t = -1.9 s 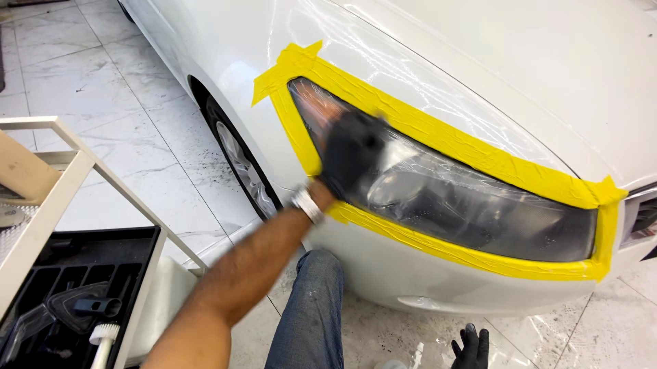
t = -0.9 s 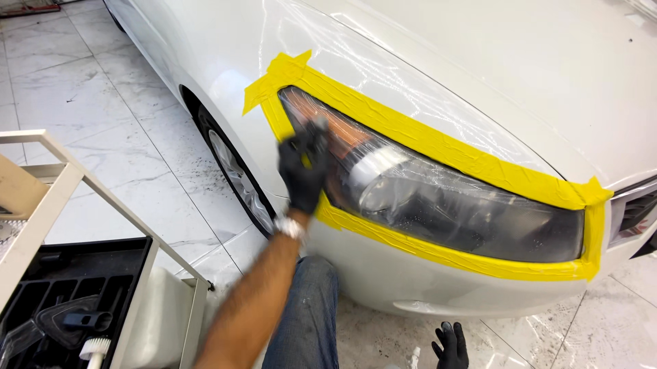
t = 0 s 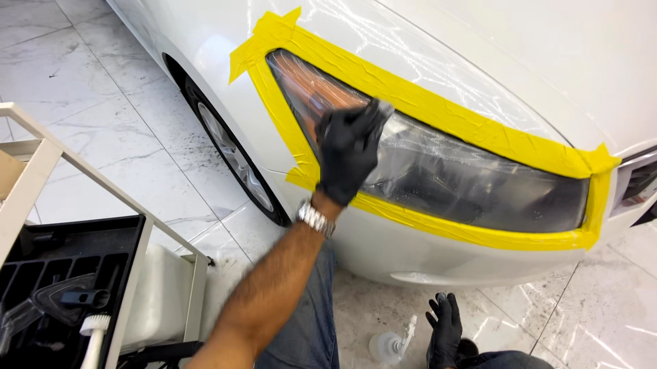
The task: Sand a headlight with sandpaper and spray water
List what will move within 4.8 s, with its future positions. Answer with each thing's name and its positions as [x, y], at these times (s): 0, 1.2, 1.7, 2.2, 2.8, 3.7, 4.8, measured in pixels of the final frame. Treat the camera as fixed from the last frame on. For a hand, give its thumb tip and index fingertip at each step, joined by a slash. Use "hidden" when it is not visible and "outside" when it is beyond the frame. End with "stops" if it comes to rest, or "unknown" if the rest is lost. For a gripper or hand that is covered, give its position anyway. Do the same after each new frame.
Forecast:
small gray sandpaper piece: [384, 109] [406, 133] [413, 135] [406, 121] [341, 81] [423, 139] [392, 123]
left hand: [379, 123]/[377, 103] [399, 139]/[407, 134] [400, 135]/[406, 129] [396, 117]/[403, 106] [336, 81]/[344, 75] [409, 131]/[421, 124] [373, 124]/[389, 110]
right hand: [443, 300]/[448, 293] [449, 303]/[455, 296] [446, 300]/[451, 292] [436, 294]/[443, 289] [430, 295]/[438, 289] [421, 286]/[432, 270] [402, 292]/[419, 274]

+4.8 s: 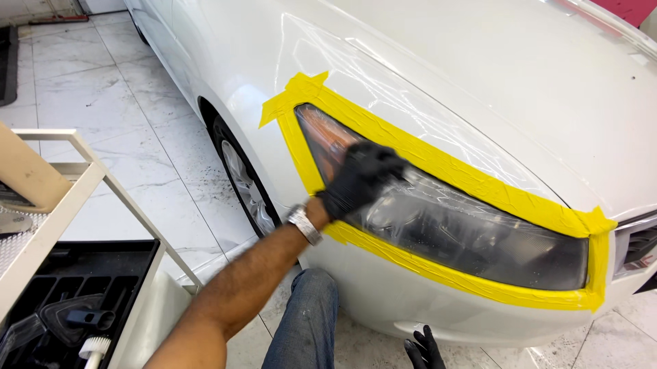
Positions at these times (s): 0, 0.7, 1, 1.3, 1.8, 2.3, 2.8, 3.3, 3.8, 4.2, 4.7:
small gray sandpaper piece: [406, 173] [400, 175] [324, 112] [370, 172] [399, 202] [327, 135] [305, 106] [360, 199] [304, 123] [324, 151] [352, 204]
left hand: [388, 173]/[403, 161] [380, 181]/[390, 167] [319, 124]/[323, 115] [360, 170]/[366, 162] [380, 203]/[387, 195] [325, 152]/[315, 137] [305, 118]/[297, 106] [361, 212]/[347, 203] [315, 135]/[302, 132] [333, 159]/[323, 163] [357, 213]/[343, 213]

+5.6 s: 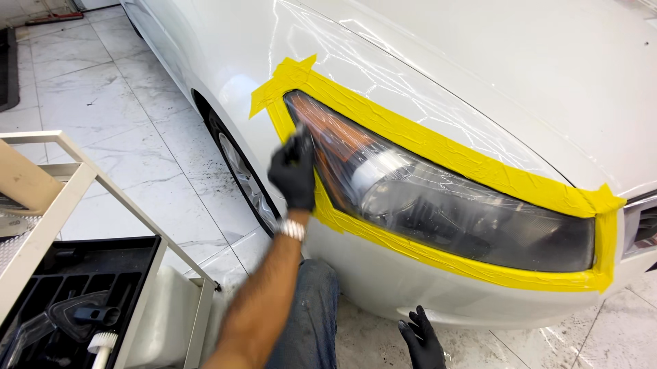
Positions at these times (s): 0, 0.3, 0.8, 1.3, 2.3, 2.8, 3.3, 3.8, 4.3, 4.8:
small gray sandpaper piece: [302, 129] [290, 102] [310, 125] [358, 162] [374, 173] [312, 119] [293, 96] [295, 99] [317, 128] [348, 186]
left hand: [309, 139]/[300, 138] [299, 113]/[293, 119] [317, 139]/[306, 139] [351, 174]/[342, 166] [363, 185]/[355, 173] [319, 136]/[307, 135] [303, 106]/[292, 109] [305, 110]/[295, 117] [319, 142]/[312, 142] [348, 195]/[340, 200]
right hand: [402, 325]/[419, 309] [402, 323]/[418, 304] [404, 326]/[419, 308] [403, 328]/[418, 309] [404, 320]/[415, 304] [402, 320]/[414, 306] [402, 324]/[414, 308] [396, 329]/[407, 313] stops

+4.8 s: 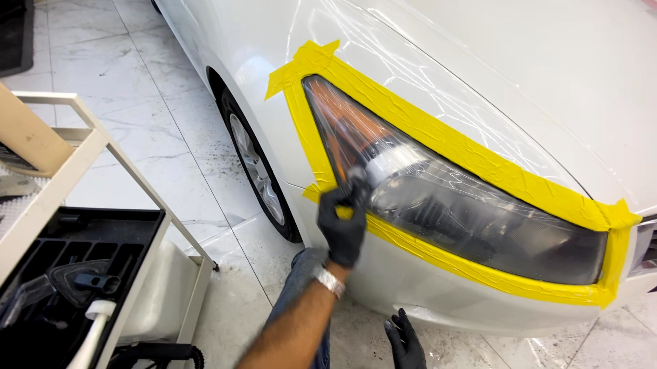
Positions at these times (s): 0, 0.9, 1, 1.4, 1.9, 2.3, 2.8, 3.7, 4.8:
small gray sandpaper piece: [357, 175] [306, 81] [307, 82] [352, 198] [348, 195] [369, 159] [430, 182] [427, 160] [423, 156]
left hand: [357, 185]/[348, 188] [312, 89]/[304, 91] [313, 94]/[304, 97] [359, 207]/[348, 203] [356, 205]/[345, 201] [375, 180]/[363, 176] [416, 193]/[409, 181] [426, 163]/[431, 154] [421, 162]/[426, 148]

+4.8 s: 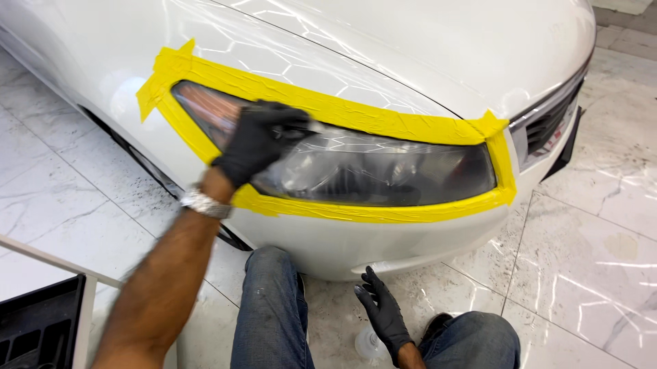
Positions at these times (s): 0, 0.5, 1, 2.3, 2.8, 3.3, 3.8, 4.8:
small gray sandpaper piece: [313, 127] [458, 151] [299, 134] [473, 161] [368, 164] [434, 166] [418, 166] [464, 176]
left hand: [313, 134]/[313, 119] [441, 160]/[448, 162] [305, 143]/[305, 125] [452, 168]/[472, 167] [356, 172]/[370, 163] [413, 171]/[436, 167] [398, 174]/[423, 170] [442, 177]/[461, 179]

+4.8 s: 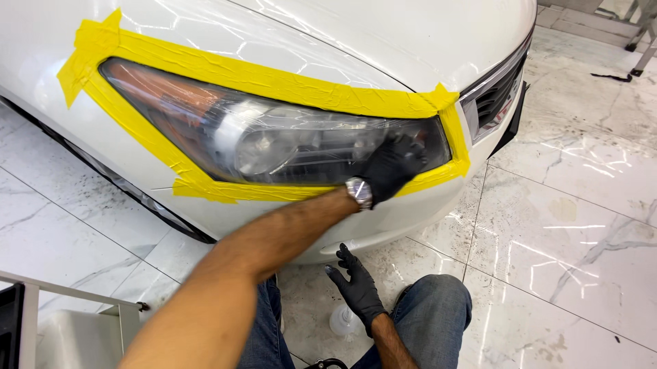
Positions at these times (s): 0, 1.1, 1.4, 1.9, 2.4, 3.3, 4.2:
small gray sandpaper piece: [422, 152] [389, 159] [272, 174] [427, 158] [294, 170] [288, 211] [333, 295]
left hand: [402, 154]/[419, 155] [364, 168]/[396, 165] [257, 181]/[275, 178] [415, 162]/[423, 163] [284, 180]/[297, 175] [283, 219]/[281, 223] [334, 301]/[335, 285]
right hand: [330, 269]/[343, 245] [329, 270]/[342, 246] [328, 271]/[340, 245] [330, 272]/[343, 247] [326, 272]/[338, 245] [328, 267]/[331, 246] [331, 313]/[336, 291]

